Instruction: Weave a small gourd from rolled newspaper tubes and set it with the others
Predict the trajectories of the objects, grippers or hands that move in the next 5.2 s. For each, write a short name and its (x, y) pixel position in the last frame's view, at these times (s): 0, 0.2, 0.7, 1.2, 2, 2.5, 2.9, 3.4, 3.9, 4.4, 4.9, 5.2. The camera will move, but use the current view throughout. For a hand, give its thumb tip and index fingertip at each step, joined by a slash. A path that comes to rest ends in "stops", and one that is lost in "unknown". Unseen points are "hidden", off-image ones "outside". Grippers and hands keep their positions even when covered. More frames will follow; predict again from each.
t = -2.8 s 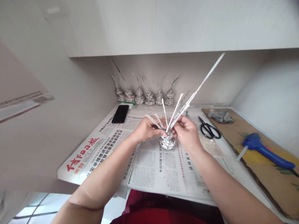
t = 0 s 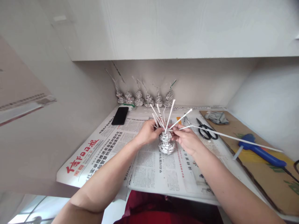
green-flecked rolled newspaper tube: hidden hidden hidden hidden (187, 137) (186, 146) (193, 152) (199, 152) (202, 150) (195, 149) (191, 149) (194, 151)
right hand: (170, 127)/(170, 127) (170, 128)/(169, 128) (170, 128)/(172, 131) (174, 125)/(173, 126) (166, 130)/(166, 129) (167, 132)/(168, 131) (168, 130)/(170, 132) (169, 128)/(173, 134) (169, 129)/(170, 131) (173, 126)/(177, 129) (175, 130)/(171, 127) (176, 129)/(172, 128)

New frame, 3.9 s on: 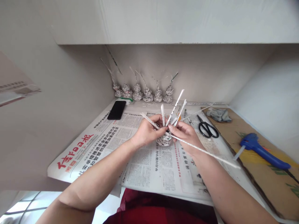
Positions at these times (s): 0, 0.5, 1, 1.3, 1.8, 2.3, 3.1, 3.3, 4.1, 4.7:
woven newspaper gourd with loose spokes: (164, 138) (164, 137) (163, 137) (164, 137) (164, 138) (163, 138) (161, 138) (170, 146) (163, 132) (163, 133)
green-flecked rolled newspaper tube: (203, 151) (195, 149) (191, 149) (194, 151) (195, 157) (195, 158) (199, 157) (184, 129) (175, 169) (184, 169)
left hand: (168, 128)/(168, 125) (167, 126)/(167, 123) (166, 125)/(167, 121) (167, 126)/(166, 123) (168, 125)/(164, 125) (168, 125)/(165, 125) (166, 125)/(163, 126) (168, 127)/(167, 127) (162, 123)/(164, 124) (163, 124)/(165, 125)
right hand: (168, 126)/(169, 128) (173, 123)/(177, 127) (175, 127)/(171, 124) (176, 126)/(172, 125) (181, 122)/(179, 116) (178, 126)/(174, 122) (172, 126)/(174, 123) (174, 126)/(177, 124) (168, 129)/(168, 126) (171, 131)/(164, 129)

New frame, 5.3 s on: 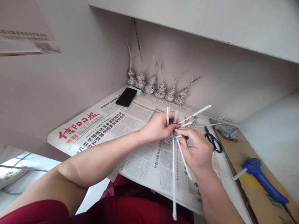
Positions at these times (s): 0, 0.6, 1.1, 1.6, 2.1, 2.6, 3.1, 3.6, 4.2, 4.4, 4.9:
green-flecked rolled newspaper tube: (174, 177) (186, 179) (181, 180) (173, 176) (178, 179) (160, 166) (158, 163) (165, 170) (185, 180) (186, 181) (172, 172)
right hand: (181, 134)/(175, 133) (182, 134)/(178, 131) (181, 136)/(175, 131) (181, 134)/(177, 132) (183, 134)/(176, 130) (182, 133)/(177, 132) (180, 138)/(173, 134) (178, 140)/(172, 136) (181, 136)/(178, 133) (181, 134)/(179, 132) (177, 142)/(175, 139)

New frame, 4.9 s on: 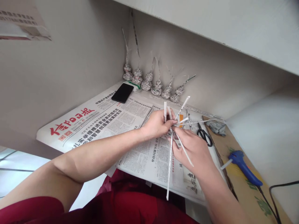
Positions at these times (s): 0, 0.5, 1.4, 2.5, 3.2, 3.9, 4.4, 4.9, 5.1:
woven newspaper gourd with loose spokes: (169, 134) (167, 133) (164, 128) (170, 130) (168, 130) (170, 132) (172, 133) (176, 134) (175, 135)
green-flecked rolled newspaper tube: (170, 165) (194, 156) (190, 101) (208, 88) (200, 102) (193, 114) (193, 107) (193, 103) (194, 114)
left hand: (176, 121)/(175, 122) (175, 120)/(172, 121) (173, 118)/(171, 113) (177, 126)/(174, 118) (176, 122)/(171, 121) (179, 128)/(176, 128) (180, 132)/(180, 130) (184, 134)/(183, 133) (185, 134)/(181, 132)
right hand: (173, 137)/(172, 134) (171, 134)/(171, 135) (170, 120)/(171, 122) (181, 120)/(181, 119) (178, 119)/(177, 122) (180, 120)/(179, 122) (182, 118)/(180, 120) (186, 119)/(183, 119) (186, 119)/(184, 119)

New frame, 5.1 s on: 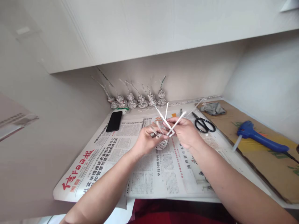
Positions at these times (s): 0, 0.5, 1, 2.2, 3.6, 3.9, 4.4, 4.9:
green-flecked rolled newspaper tube: (163, 118) (139, 108) (112, 132) (191, 85) (211, 131) stops
left hand: (171, 137)/(167, 136) (171, 139)/(167, 134) (165, 133)/(159, 132) (161, 130)/(155, 129) (161, 127)/(157, 130) (162, 127)/(158, 130) (159, 126)/(155, 130) (161, 137)/(159, 127)
right hand: (162, 123)/(164, 123) (158, 125)/(159, 126) (162, 126)/(163, 127) (161, 125)/(163, 127) (161, 128)/(162, 130) (161, 130)/(163, 131) (160, 134)/(159, 133) (161, 129)/(163, 131)

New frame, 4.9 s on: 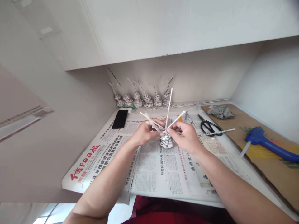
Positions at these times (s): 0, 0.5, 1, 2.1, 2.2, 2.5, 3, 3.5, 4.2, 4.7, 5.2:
woven newspaper gourd with loose spokes: (166, 140) (166, 142) (166, 141) (166, 140) (166, 141) (166, 142) (169, 143) (169, 146) (171, 149) (167, 142) (164, 129)
left hand: (167, 136)/(164, 126) (171, 138)/(163, 130) (168, 134)/(164, 130) (168, 130)/(164, 127) (168, 131)/(165, 128) (169, 134)/(165, 131) (169, 132)/(166, 130) (169, 134)/(166, 131) (173, 143)/(168, 137) (169, 132)/(164, 130) (161, 125)/(159, 126)

